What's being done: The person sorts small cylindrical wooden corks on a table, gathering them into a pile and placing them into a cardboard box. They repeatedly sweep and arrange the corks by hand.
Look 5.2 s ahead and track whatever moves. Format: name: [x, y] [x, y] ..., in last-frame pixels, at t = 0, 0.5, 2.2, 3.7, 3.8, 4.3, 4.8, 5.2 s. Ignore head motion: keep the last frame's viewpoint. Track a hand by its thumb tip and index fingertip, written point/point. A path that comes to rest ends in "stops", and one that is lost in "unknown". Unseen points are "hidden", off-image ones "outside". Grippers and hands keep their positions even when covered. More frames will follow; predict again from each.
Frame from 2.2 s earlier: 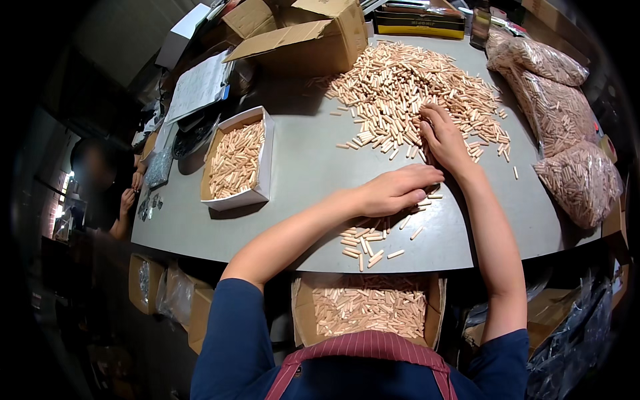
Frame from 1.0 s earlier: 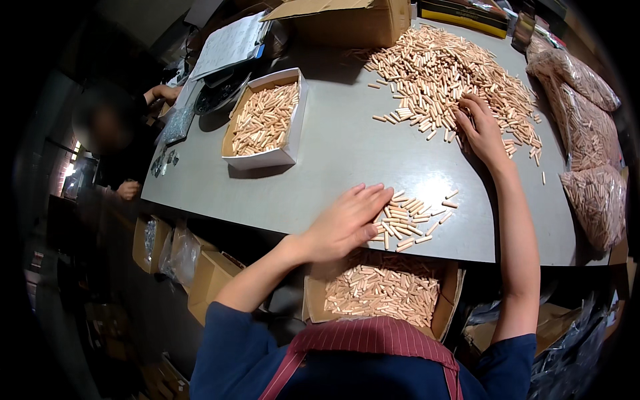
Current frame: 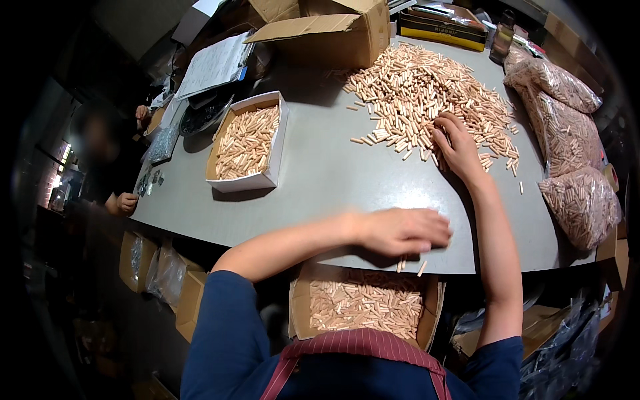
bunch of wooden corks: hidden [396, 132] [397, 196] [375, 199] stops
left hand: [427, 254]/[446, 244] [392, 191]/[383, 154] [404, 234]/[398, 175] [346, 194]/[329, 157] [333, 190]/[316, 158] [351, 253]/[354, 201] [374, 270]/[378, 222] [353, 254]/[359, 224]
right hand: [434, 132]/[437, 123] [444, 123]/[448, 110] [433, 129]/[439, 114] stops

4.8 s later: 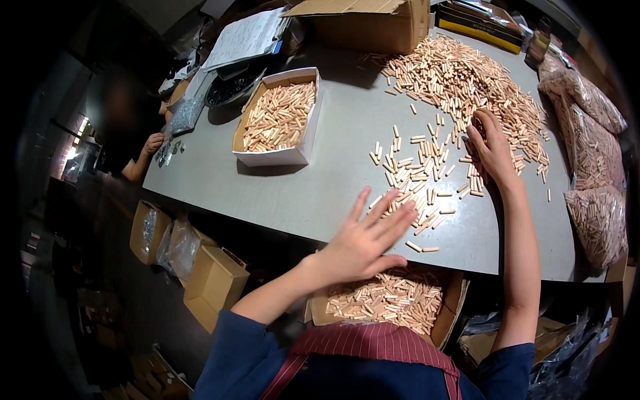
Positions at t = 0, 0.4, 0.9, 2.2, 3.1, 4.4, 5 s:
left hand: [401, 261]/[411, 211] [382, 242]/[392, 211] [360, 212]/[381, 197] [370, 215]/[389, 199] [374, 213]/[383, 199] [331, 166]/[332, 164] [376, 148]/[385, 124]

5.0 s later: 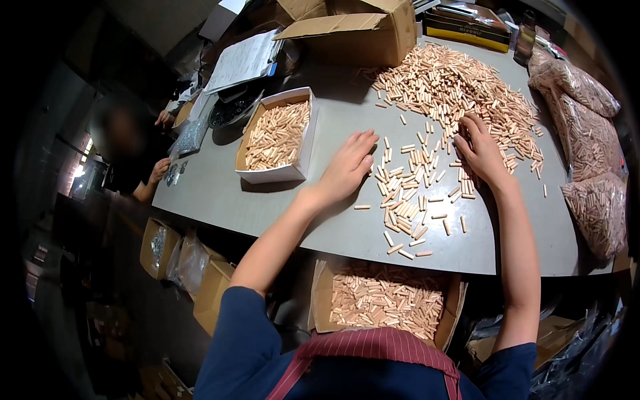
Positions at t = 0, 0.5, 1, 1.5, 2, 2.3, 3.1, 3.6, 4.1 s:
bunch of wooden corks: [404, 195] [406, 196] [405, 219] [409, 203] [409, 203] [409, 203] [409, 203] [415, 214] [403, 232]
left hand: [369, 161]/[376, 136] [373, 194]/[385, 170] [373, 276]/[389, 233] [376, 205]/[383, 190] [372, 205]/[373, 204] [372, 203]/[372, 204] [302, 139]/[294, 116] [400, 251]/[414, 191] [371, 250]/[381, 210]

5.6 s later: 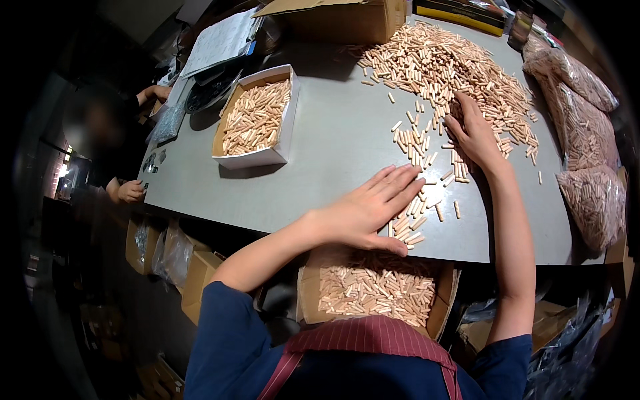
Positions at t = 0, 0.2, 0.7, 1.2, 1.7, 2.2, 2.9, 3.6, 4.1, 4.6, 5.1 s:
bunch of wooden corks: [410, 216] [417, 221] [393, 248] hidden hidden hidden hidden hidden hidden hidden hidden
bunch of wooden corks: hidden hidden [435, 150] [435, 150] [431, 138] [408, 179] [397, 193] stops
small wooden cork: hidden hidden hidden hidden hidden hidden hidden [389, 151] [398, 167] hidden hidden
left hand: [405, 254]/[420, 179] [420, 254]/[439, 191] [377, 278]/[407, 247] [456, 263]/[477, 231] [461, 186]/[464, 144] [407, 230]/[432, 187] [390, 150]/[402, 138] [381, 155]/[388, 142] [391, 160]/[393, 156] [358, 139]/[357, 126] [383, 171]/[380, 158]
right hand: [449, 117]/[458, 92] [447, 116]/[456, 93] [480, 97]/[479, 91] [490, 96]/[492, 92] [483, 101]/[484, 97] [463, 106]/[470, 92] [463, 109]/[471, 92] [413, 172]/[416, 164] [424, 150]/[418, 134] [438, 138]/[433, 121] [440, 135]/[433, 120]

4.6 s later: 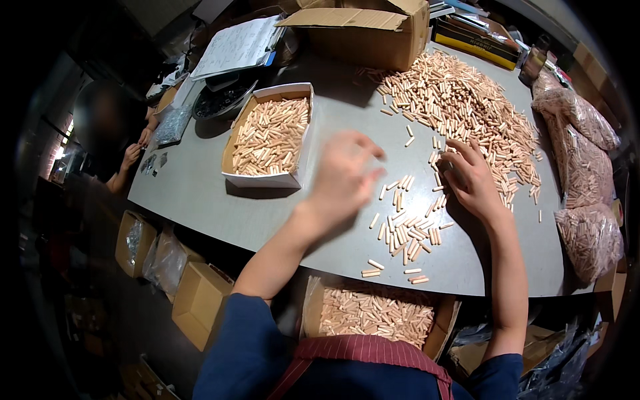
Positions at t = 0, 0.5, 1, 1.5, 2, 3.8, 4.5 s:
small wooden cork: hidden [397, 198] [397, 203] [399, 203] [404, 200] [414, 185] [415, 192]
left hand: [376, 171]/[376, 158] [396, 204]/[394, 191] [395, 210]/[391, 200] [393, 203]/[392, 195] [396, 203]/[397, 195] [410, 182]/[410, 182] [409, 190]/[410, 184]
right hand: [450, 174]/[447, 157] [451, 171]/[447, 156] [452, 172]/[448, 155] [451, 172]/[447, 157] [449, 174]/[446, 161] [415, 193]/[421, 186] [420, 196]/[426, 188]

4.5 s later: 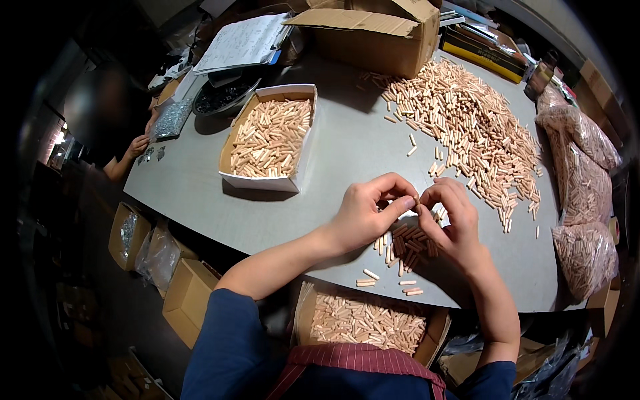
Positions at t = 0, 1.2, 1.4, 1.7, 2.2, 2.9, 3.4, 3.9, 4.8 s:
bunch of wooden corks: [408, 244] [408, 244] [408, 244] [408, 244] [408, 244] [408, 244] [408, 244] [408, 244] [406, 264]
small wooden cork: [416, 204] [412, 201] [413, 201] [413, 200] [414, 202] [411, 210] [336, 129] hidden hidden
left hand: [409, 202]/[411, 196] [406, 201]/[405, 197] [405, 200]/[404, 197] [407, 203]/[403, 200] [407, 203]/[402, 199] [405, 208]/[401, 207] [328, 129]/[326, 134] [367, 162]/[371, 151] [376, 287]/[392, 241]
right hand: [420, 208]/[427, 201] [415, 208]/[422, 210] [414, 210]/[422, 213] [415, 210]/[423, 212] [417, 208]/[422, 209] [412, 216]/[418, 220] [447, 183]/[449, 180] [460, 169]/[459, 158] [459, 160]/[462, 148]

